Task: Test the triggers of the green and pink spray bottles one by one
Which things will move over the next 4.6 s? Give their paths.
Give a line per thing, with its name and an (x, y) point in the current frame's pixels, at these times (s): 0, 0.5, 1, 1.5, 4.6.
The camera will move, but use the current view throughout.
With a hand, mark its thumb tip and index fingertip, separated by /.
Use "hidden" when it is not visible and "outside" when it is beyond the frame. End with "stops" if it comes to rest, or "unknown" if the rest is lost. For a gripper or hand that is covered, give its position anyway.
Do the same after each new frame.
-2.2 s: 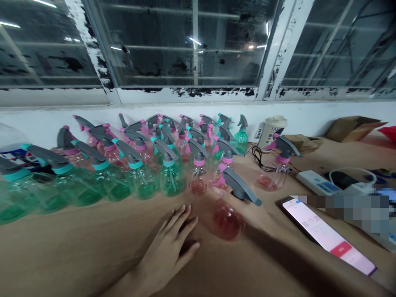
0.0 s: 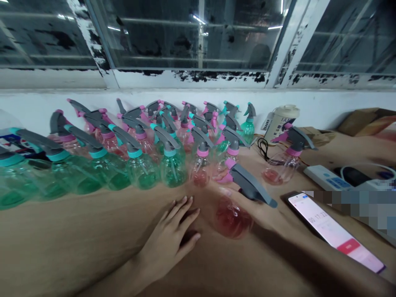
pink spray bottle with grey head: (238, 205) (237, 208) (238, 209) (240, 212) (240, 226)
right hand: (221, 189)/(218, 190) (226, 189)/(226, 194) (225, 192)/(220, 189) (227, 194)/(229, 201) (230, 230)/(230, 204)

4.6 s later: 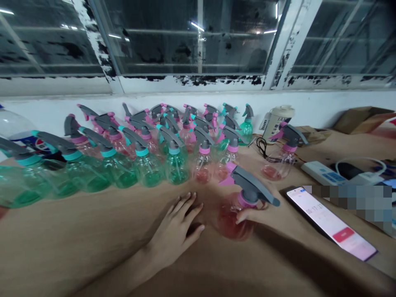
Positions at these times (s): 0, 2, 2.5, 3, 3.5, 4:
pink spray bottle with grey head: (240, 207) (260, 153) stops
pink spray bottle with grey head: (282, 158) (282, 158) (283, 156) (275, 195) (248, 200) (248, 194)
left hand: (202, 227)/(203, 206) (201, 226)/(202, 204) (199, 224)/(201, 203) (202, 222)/(205, 201) (212, 213)/(216, 193) (211, 214)/(220, 195)
right hand: (232, 217)/(232, 194) (294, 156)/(293, 155) (283, 150)/(283, 151) (272, 194)/(272, 188) (241, 209)/(241, 191) (242, 193)/(237, 157)

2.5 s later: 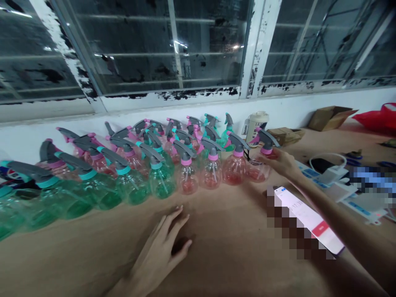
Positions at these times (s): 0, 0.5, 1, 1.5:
pink spray bottle with grey head: (262, 160) (251, 201) (227, 209) (223, 204)
left hand: (187, 239)/(188, 217) (190, 237)/(191, 214) (199, 225)/(202, 204) (198, 227)/(205, 206)
right hand: (261, 154)/(263, 155) (249, 200)/(251, 194) (222, 219)/(223, 200) (220, 202)/(214, 168)

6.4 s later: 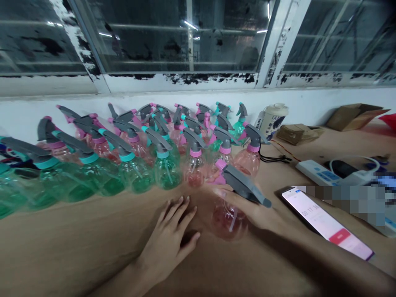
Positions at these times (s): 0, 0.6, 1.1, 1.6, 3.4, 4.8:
pink spray bottle with grey head: (233, 208) (233, 208) (233, 208) (234, 208) (271, 155) (274, 158)
left hand: (198, 235)/(197, 210) (197, 235)/(197, 209) (198, 234)/(197, 209) (198, 235)/(197, 209) (197, 233)/(196, 209) outside

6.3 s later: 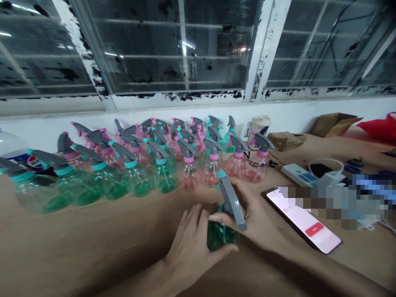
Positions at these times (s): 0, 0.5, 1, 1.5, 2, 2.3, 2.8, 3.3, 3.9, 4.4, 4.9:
green spray bottle with grey head: (223, 220) (223, 219) (220, 211) (219, 205) (221, 206) (222, 209) (223, 209) (222, 210) (220, 216) stops
left hand: (234, 249)/(216, 213) (210, 246)/(205, 213) (188, 228)/(190, 210) (187, 227)/(189, 208) (186, 226)/(189, 208) (186, 226)/(188, 209) (187, 226)/(189, 208) (187, 226)/(188, 207) (186, 226)/(188, 207) (186, 226)/(188, 208) (184, 224)/(186, 206)
right hand: (214, 217)/(219, 182) (221, 208)/(220, 201) (219, 199)/(222, 197) (220, 196)/(222, 192) (210, 188)/(218, 189) (211, 190)/(218, 195) (213, 193)/(221, 196) (212, 195)/(221, 198) (213, 204)/(207, 196) (206, 201)/(212, 204) (207, 202)/(210, 201)

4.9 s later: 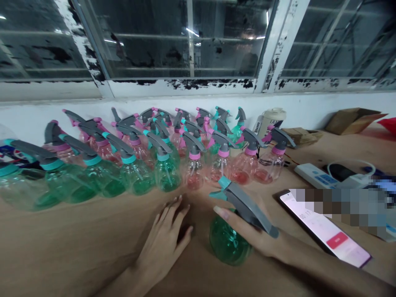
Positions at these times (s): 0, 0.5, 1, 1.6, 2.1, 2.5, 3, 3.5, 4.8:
green spray bottle with grey head: (234, 228) (234, 228) (235, 227) (237, 232) (235, 230) (237, 235) (230, 246) (175, 267) outside
left hand: (188, 227)/(189, 207) (188, 227)/(190, 206) (188, 227)/(190, 206) (188, 227)/(190, 208) (188, 228)/(190, 208) (187, 227)/(189, 210) (203, 262)/(206, 221) outside/(179, 246) outside
right hand: (220, 211)/(223, 209) (218, 214)/(213, 198) (217, 216)/(212, 198) (219, 215)/(215, 208) (220, 213)/(213, 206) (219, 214)/(223, 216) (208, 242)/(211, 208) outside/(154, 215) (188, 251)/(188, 231)

